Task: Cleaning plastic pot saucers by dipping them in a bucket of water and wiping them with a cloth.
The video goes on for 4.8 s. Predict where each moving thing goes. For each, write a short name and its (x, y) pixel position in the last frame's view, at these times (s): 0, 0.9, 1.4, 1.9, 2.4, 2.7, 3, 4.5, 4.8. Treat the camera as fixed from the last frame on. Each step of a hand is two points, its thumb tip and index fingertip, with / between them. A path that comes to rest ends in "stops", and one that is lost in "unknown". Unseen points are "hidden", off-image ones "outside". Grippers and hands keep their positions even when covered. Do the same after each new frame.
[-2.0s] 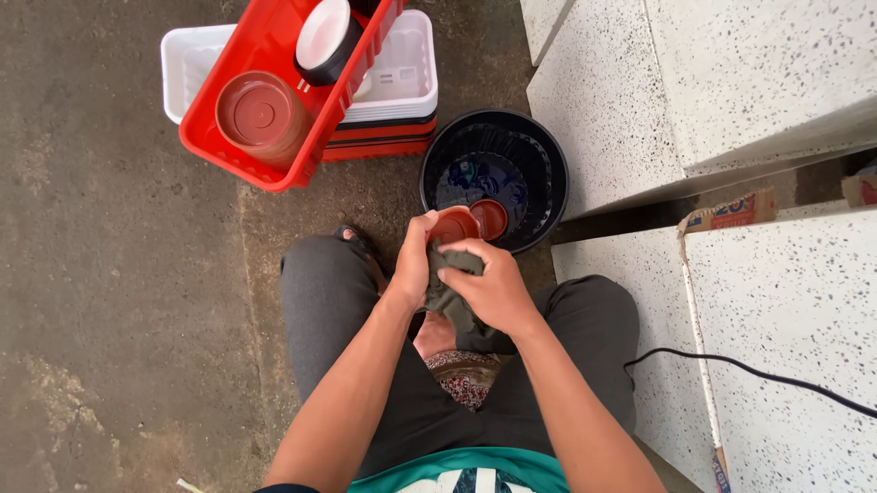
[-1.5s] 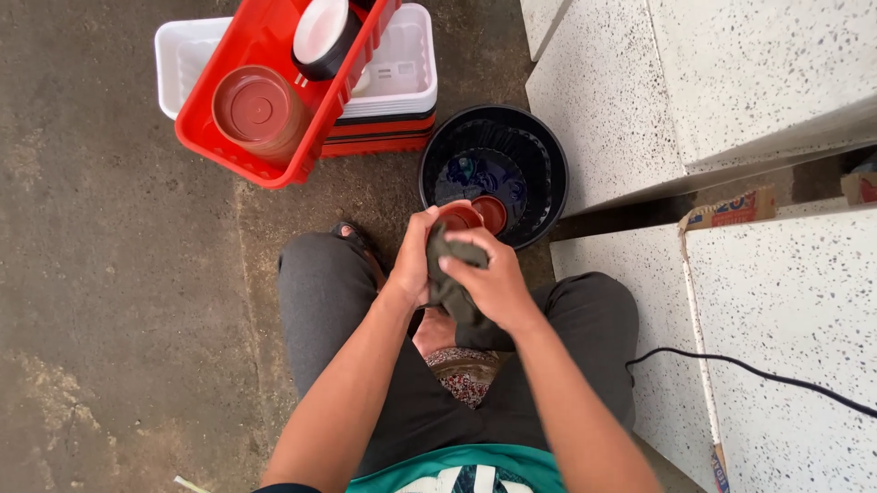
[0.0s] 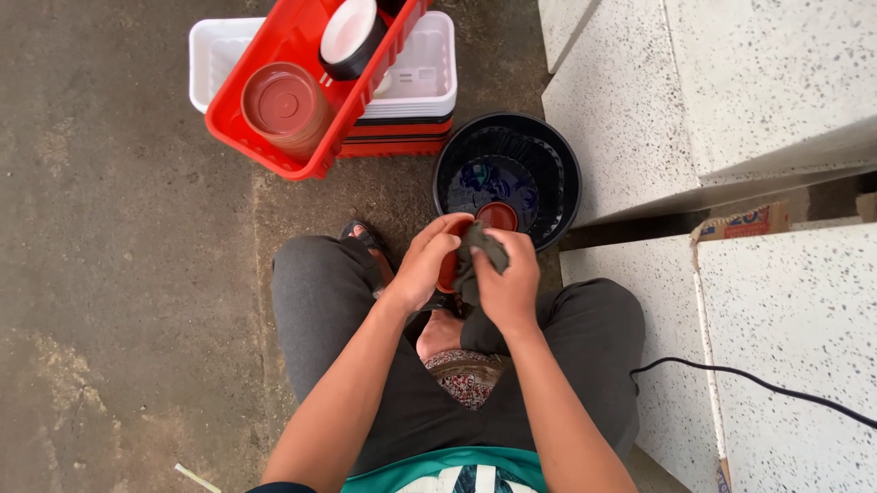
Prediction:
dark olive cloth: (478, 259) (488, 289) (475, 294) (477, 283) (497, 292) (495, 311) (489, 310) hidden (529, 314)
terracotta plastic saucer: (451, 257) (283, 94) stops
terracotta plastic saucer: (497, 216) (497, 216) (497, 216) (497, 216) (501, 224) (500, 229) (499, 233) (488, 242) (489, 214)
left hand: (455, 234)/(467, 214) (257, 129)/(231, 112) (374, 166)/(377, 146) (495, 212)/(492, 204) (489, 216)/(487, 207) (484, 215)/(485, 213) (482, 221)/(484, 218) (478, 242)/(481, 238) (476, 226)/(472, 225)
right hand: (480, 246)/(485, 230) (496, 275)/(512, 263) (467, 286)/(476, 267) (485, 292)/(480, 284) (451, 311)/(454, 313) (436, 318)/(442, 326) (437, 319)/(441, 329) (471, 296)/(472, 301) (476, 294)/(475, 300)

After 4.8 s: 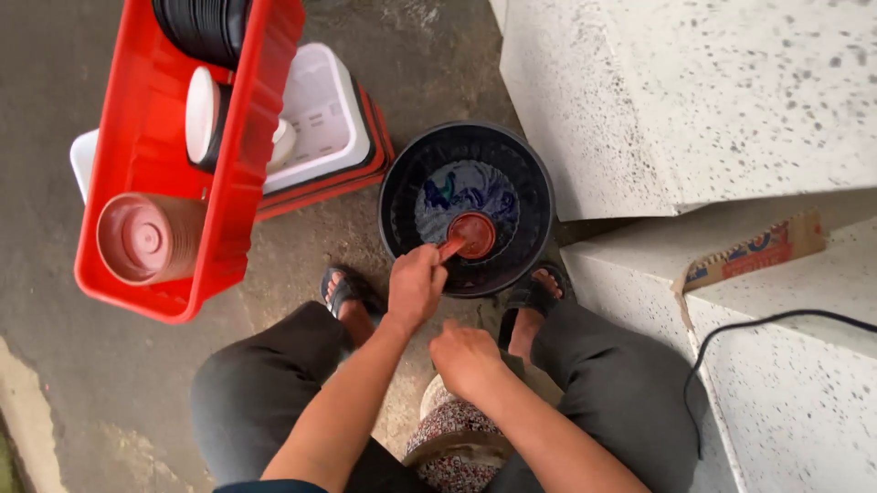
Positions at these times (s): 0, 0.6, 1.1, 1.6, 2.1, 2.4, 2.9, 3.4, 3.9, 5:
dark olive cloth: (510, 364) (479, 367) (448, 315) (417, 279) (421, 267) (429, 261) (388, 295) (434, 245) (424, 253) (436, 282)
terracotta plastic saucer: (451, 248) (429, 254) (415, 290) (402, 236) (389, 232) (401, 233) (393, 240) (396, 260) (398, 269) (385, 230)
left hand: (439, 265)/(432, 268) (417, 271)/(409, 270) (409, 296)/(400, 281) (380, 224)/(417, 206) (364, 223)/(399, 191) (389, 233)/(422, 206) (368, 227)/(408, 214) (374, 221)/(415, 226) (389, 226)/(423, 225) (345, 206)/(379, 210)
right hand: (446, 354)/(447, 360) (458, 350)/(456, 331) (440, 290)/(452, 261) (397, 280)/(427, 233) (413, 259)/(420, 245) (428, 242)/(439, 234) (388, 299)/(370, 296) (438, 238)/(431, 220) (432, 259)/(414, 235) (422, 265)/(443, 224)

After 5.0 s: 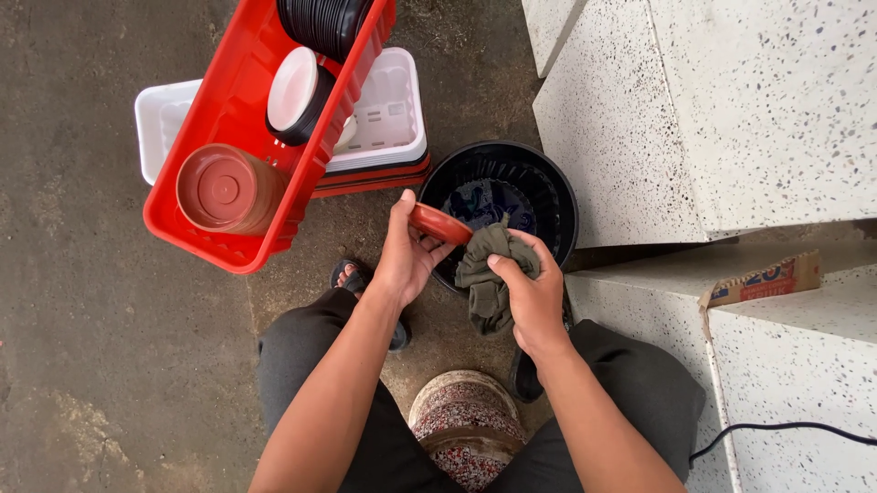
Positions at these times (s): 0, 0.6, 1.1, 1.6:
dark olive cloth: (492, 274) (508, 261) (502, 264) (476, 254)
terracotta plastic saucer: (440, 225) (461, 250) (459, 259) (448, 268)
left hand: (412, 196)/(431, 207) (448, 222)/(475, 238) (462, 221)/(479, 236) (452, 221)/(467, 252)
right hand: (486, 255)/(502, 224) (509, 243)/(522, 221) (500, 239)/(515, 221) (470, 261)/(473, 236)

